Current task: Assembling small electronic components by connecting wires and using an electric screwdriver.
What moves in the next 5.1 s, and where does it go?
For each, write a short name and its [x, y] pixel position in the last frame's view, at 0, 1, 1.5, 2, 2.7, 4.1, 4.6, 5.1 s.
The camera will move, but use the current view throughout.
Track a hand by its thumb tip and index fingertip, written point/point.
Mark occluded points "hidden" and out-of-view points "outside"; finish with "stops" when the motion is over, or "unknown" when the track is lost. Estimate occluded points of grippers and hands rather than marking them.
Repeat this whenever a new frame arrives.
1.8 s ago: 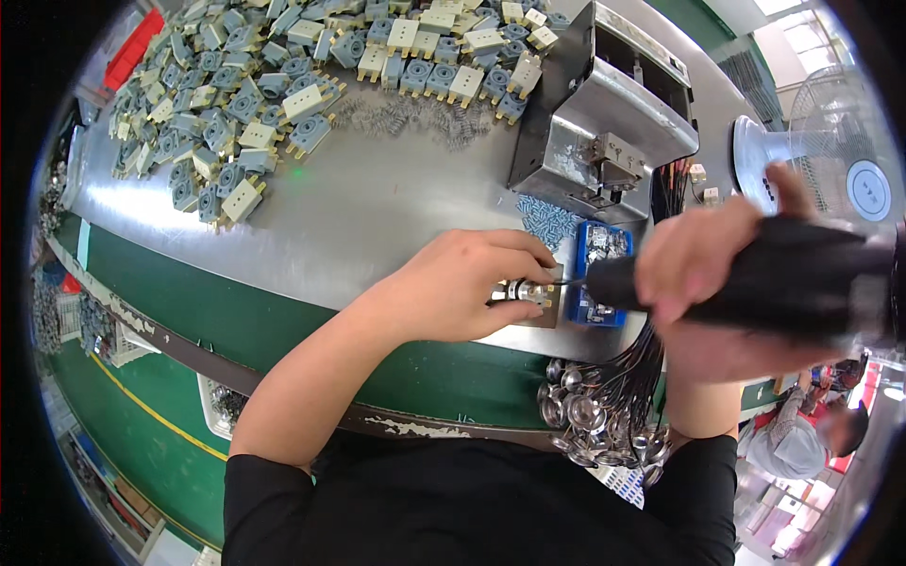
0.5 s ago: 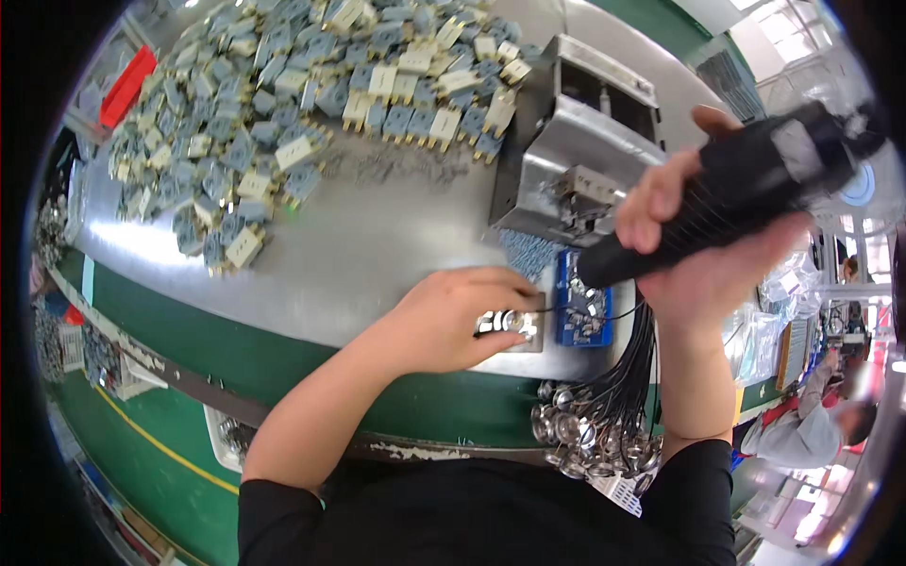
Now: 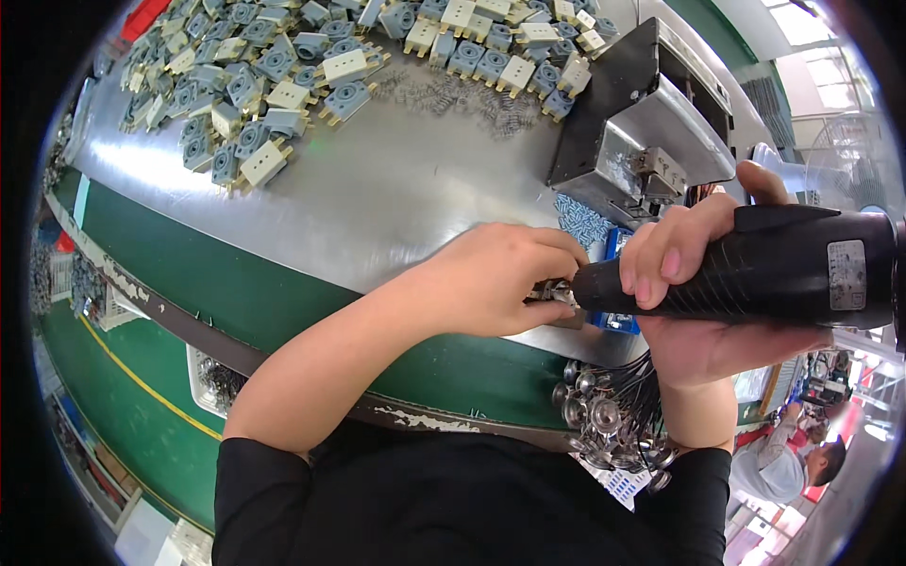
black electric screwdriver: [750, 269] [728, 313] [779, 220] [729, 215] [782, 218] stops
thermostat assembly with black lead: [555, 291] [549, 292] [553, 293] [546, 319] [555, 302] hidden hidden hidden
left hand: [562, 313]/[563, 286] [555, 311]/[559, 286] [558, 311]/[577, 279] [555, 332]/[568, 312] [551, 326]/[558, 291] [580, 398]/[621, 396] [609, 429]/[647, 364] [590, 449]/[630, 423]
right hand: [843, 363]/[729, 126] [814, 433]/[709, 151] [855, 324]/[765, 116] [669, 277]/[668, 208] [576, 324]/[592, 286] [663, 354]/[663, 324] [652, 363]/[663, 338] [661, 398]/[676, 343]

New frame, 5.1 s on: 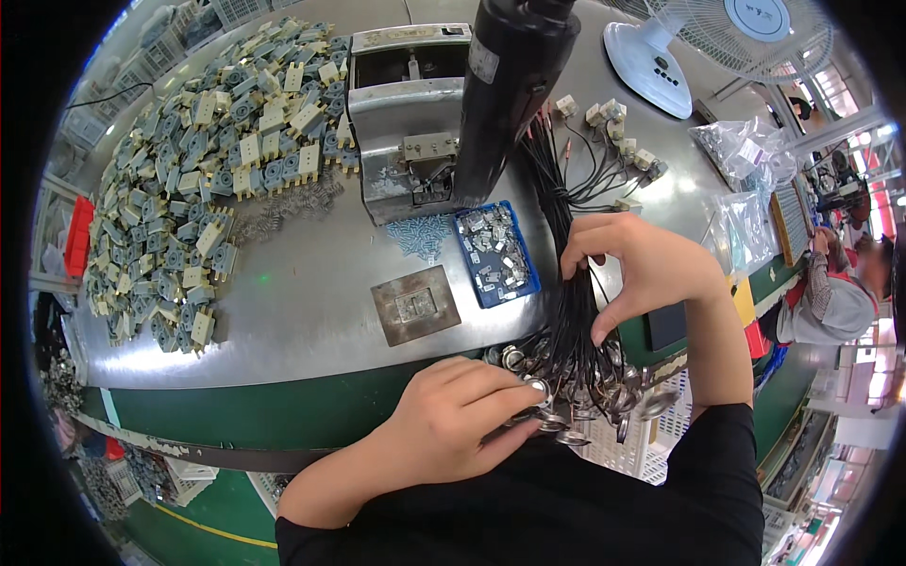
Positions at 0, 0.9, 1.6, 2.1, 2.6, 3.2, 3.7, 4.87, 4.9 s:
metal disc with black lead: [535, 392] [365, 336] [367, 328] [418, 339] [442, 356] [454, 358] [419, 350] [405, 326] [407, 326]
left hand: [529, 425]/[541, 387] [406, 335]/[395, 306] [386, 348]/[385, 323] [406, 345]/[447, 313] [447, 375]/[457, 334] [457, 375]/[460, 358] [413, 355]/[437, 341] [412, 333]/[426, 350] [412, 330]/[427, 349]
right hand: [594, 340]/[576, 278] [446, 348]/[461, 322] [441, 331]/[427, 321] [449, 320]/[448, 316] [438, 368]/[469, 338] [422, 346]/[477, 320] [446, 313]/[409, 302] [444, 322]/[391, 296] [448, 323]/[395, 296]

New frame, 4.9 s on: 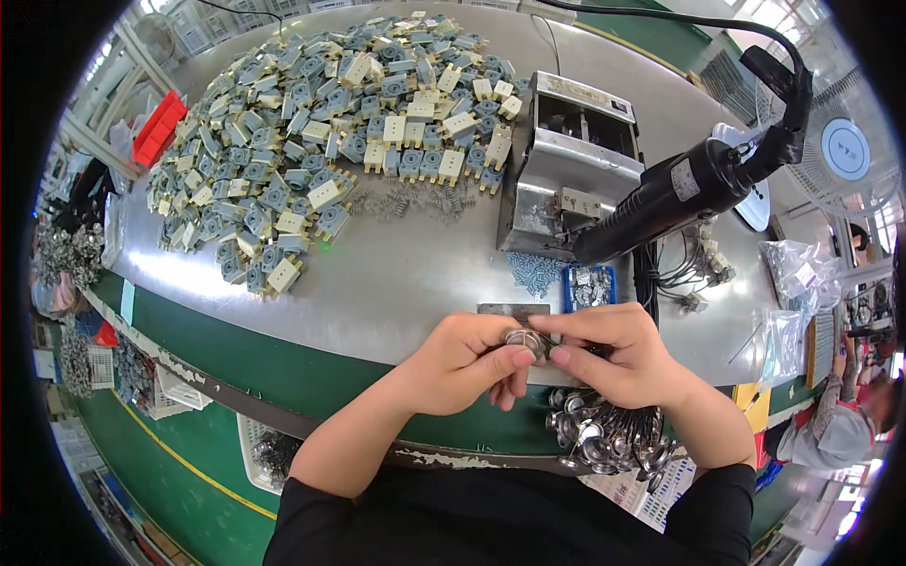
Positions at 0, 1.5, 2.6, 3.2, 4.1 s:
metal disc with black lead: [524, 347] hidden [722, 313] [661, 335] [577, 298]
grey and cream switch body: [283, 275] [343, 312] [520, 333] stops
left hand: [526, 352]/[528, 371] [338, 322]/[339, 263] [514, 349]/[524, 319] [460, 252]/[457, 225] [494, 317]/[515, 301]
right hand: [558, 355]/[530, 319] [605, 319]/[602, 314] [623, 303]/[617, 290] [605, 321]/[595, 315] [598, 342]/[594, 325]

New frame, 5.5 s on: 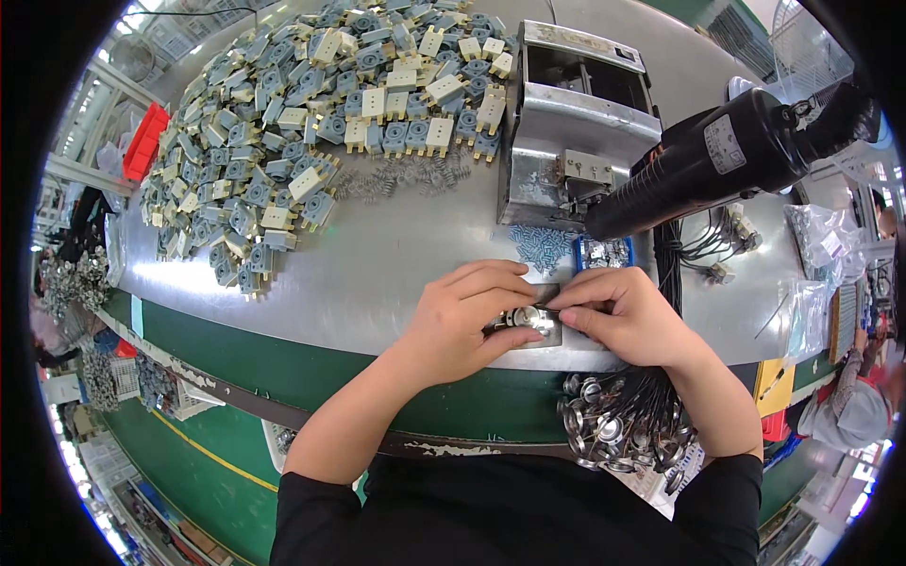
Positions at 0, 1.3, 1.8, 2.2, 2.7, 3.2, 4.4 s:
black electric screwdriver: [701, 163] [701, 163] [701, 163] [701, 163] [696, 166] [725, 98] [648, 265]
right hand: [566, 318]/[553, 309] [579, 295]/[561, 287] [558, 302]/[541, 277] [556, 307]/[544, 281] [785, 217]/[710, 110] [852, 150]/[673, 24] [820, 334]/[622, 106]

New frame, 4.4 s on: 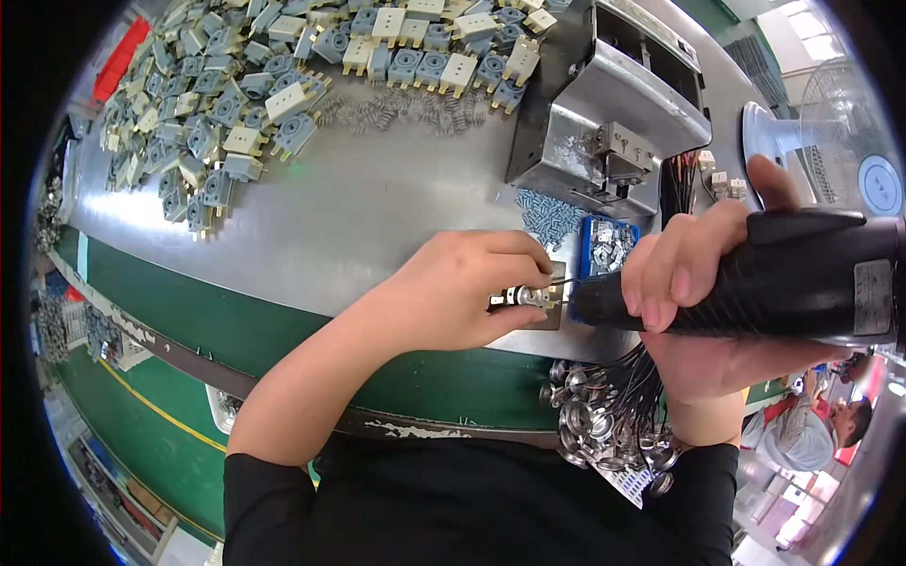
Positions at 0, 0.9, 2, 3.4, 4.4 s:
black electric screwdriver: [750, 283] [724, 339] [771, 140] [723, 272] [704, 325]
right hand: [866, 379]/[723, 105] [836, 411]/[729, 130] [874, 213]/[761, 61] [837, 390]/[670, 91] [814, 437]/[692, 142]

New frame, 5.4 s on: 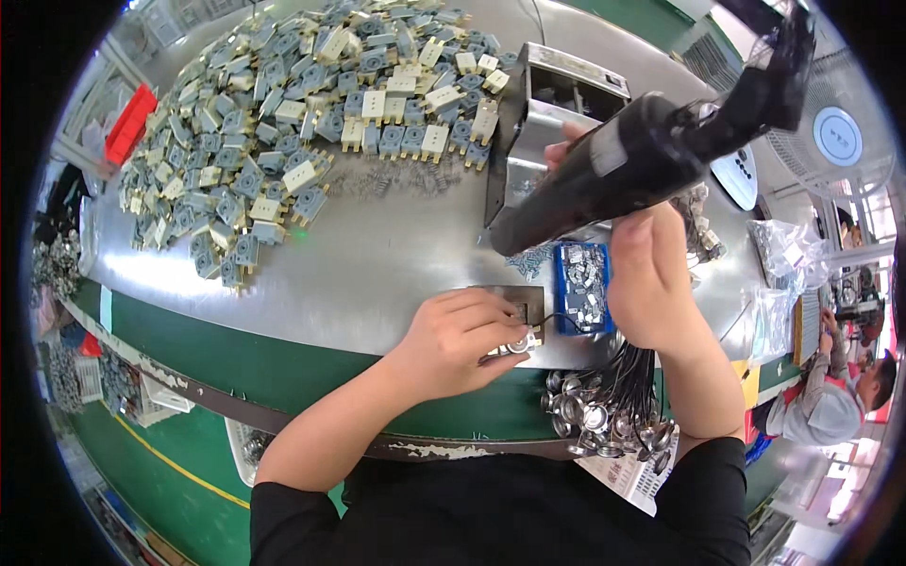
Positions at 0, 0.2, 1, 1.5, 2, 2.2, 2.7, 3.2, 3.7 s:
black electric screwdriver: [602, 173] [646, 168] stops
metal disc with black lead: [517, 342] [514, 340] [626, 363] hidden hidden hidden hidden hidden hidden
grey and cream switch body: [511, 347] [512, 342] [625, 366] hidden hidden hidden hidden hidden hidden
metal disc with black lead: hidden hidden hidden hidden [562, 409] [542, 367] [541, 369] [524, 341] [505, 312]
left hand: [522, 351]/[522, 332] [519, 350]/[515, 333] [515, 381]/[495, 313] [510, 376]/[500, 357] [559, 431]/[582, 394] [543, 391]/[558, 364] [567, 396]/[574, 361] [494, 311]/[485, 301] [507, 325]/[516, 300]
right hand: [642, 217]/[573, 136] [573, 275]/[566, 247] [643, 335]/[644, 303] [696, 200]/[701, 205] [638, 303]/[651, 312] [646, 300]/[656, 309] [651, 289]/[659, 305] [542, 332]/[532, 309] [563, 325]/[556, 314]

